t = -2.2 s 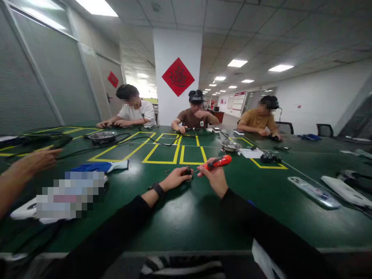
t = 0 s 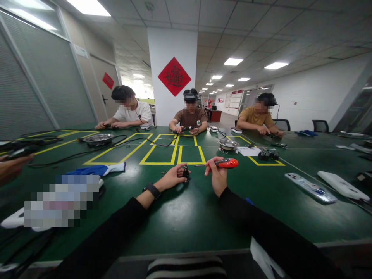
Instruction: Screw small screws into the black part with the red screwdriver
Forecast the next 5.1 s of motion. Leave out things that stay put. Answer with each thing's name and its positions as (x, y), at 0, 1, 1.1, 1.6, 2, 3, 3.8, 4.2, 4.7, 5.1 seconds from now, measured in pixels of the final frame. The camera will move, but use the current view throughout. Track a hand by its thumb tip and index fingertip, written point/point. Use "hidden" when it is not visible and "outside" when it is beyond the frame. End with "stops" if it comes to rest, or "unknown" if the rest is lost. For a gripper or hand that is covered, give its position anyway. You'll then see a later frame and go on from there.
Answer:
red and black screwdriver: (221, 164) (216, 165) (214, 166) (211, 168) (210, 169) (209, 167) (215, 166) (203, 168) (197, 169) (194, 170)
small black plastic part: (184, 172) (157, 154) (150, 157) (136, 161) (137, 161) (143, 143) (195, 176) (191, 180) stops
left hand: (189, 180)/(189, 164) (161, 157)/(157, 159) (153, 159)/(149, 159) (132, 157)/(132, 158) (136, 155)/(136, 156) (146, 147)/(143, 146) (200, 181)/(201, 176) (174, 163)/(176, 162) (169, 168)/(167, 165) (170, 171)/(168, 167)
right hand: (212, 160)/(212, 162) (206, 163)/(207, 165) (204, 165)/(205, 167) (200, 167)/(201, 169) (200, 167)/(202, 169) (200, 166)/(201, 168) (208, 164)/(208, 166) (205, 165)/(206, 165) (202, 167)/(202, 165) (199, 169)/(199, 166)

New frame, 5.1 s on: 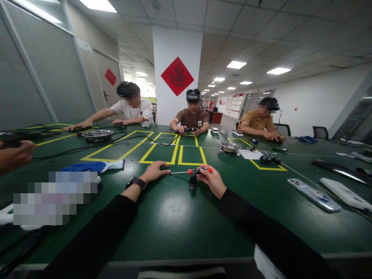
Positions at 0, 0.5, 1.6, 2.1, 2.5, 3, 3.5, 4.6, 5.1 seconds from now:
left hand: (170, 171)/(169, 167) (170, 171)/(169, 168) (168, 176)/(170, 175) (168, 160)/(175, 165) (177, 167)/(178, 170) (181, 166)/(178, 178) (191, 176)/(188, 184) (197, 189)/(194, 179) (196, 189)/(192, 182)
right hand: (202, 170)/(202, 167) (205, 167)/(205, 167) (208, 166)/(207, 166) (211, 165)/(211, 167) (211, 165)/(211, 167) (203, 181)/(207, 177) (195, 177)/(195, 176) (200, 182)/(200, 181) (198, 183)/(199, 183)

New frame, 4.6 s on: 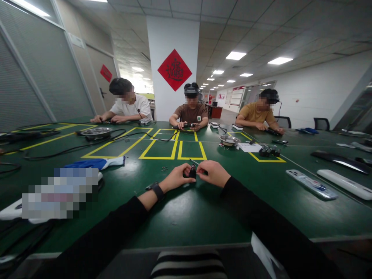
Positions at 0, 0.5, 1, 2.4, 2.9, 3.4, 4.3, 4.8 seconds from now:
red and black screwdriver: (197, 164) (197, 164) (200, 165) (208, 157) (216, 153) (215, 156) (214, 159) (210, 148)
left hand: (196, 181)/(193, 172) (196, 181)/(192, 175) (194, 179)/(193, 172) (195, 178)/(195, 159) (196, 178)/(195, 158) (196, 178)/(196, 171) stops
right hand: (199, 174)/(199, 174) (197, 175)/(198, 176) (202, 166)/(202, 165) (213, 151)/(209, 152) (210, 155)/(206, 153) (207, 161)/(204, 159) (205, 164)/(202, 161) (207, 156)/(204, 151)

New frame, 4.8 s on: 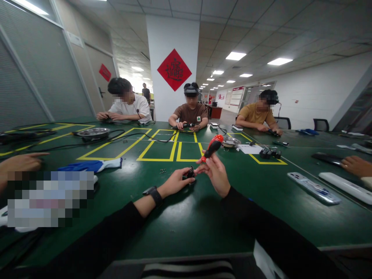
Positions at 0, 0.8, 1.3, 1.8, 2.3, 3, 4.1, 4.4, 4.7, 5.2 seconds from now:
red and black screwdriver: (210, 151) (216, 158) (217, 160) (216, 159) (216, 159) (216, 155) (218, 156) (211, 153) (217, 154) (215, 156)

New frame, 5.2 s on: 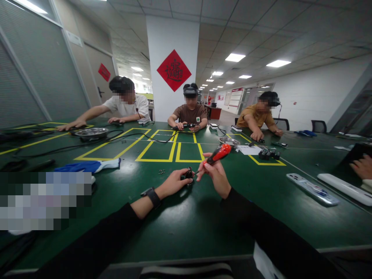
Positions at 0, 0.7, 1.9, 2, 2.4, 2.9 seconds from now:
right hand: (206, 163)/(205, 157) (201, 166)/(204, 162) (205, 163)/(204, 159) (205, 163)/(204, 159) (205, 163)/(205, 159) (215, 157)/(210, 164)

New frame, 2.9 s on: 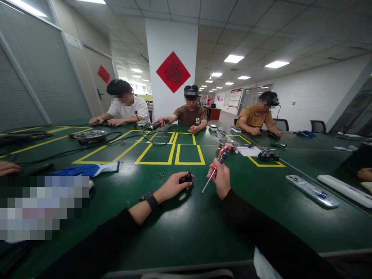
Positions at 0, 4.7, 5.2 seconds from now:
red and black screwdriver: (219, 161) (197, 186) (197, 186)

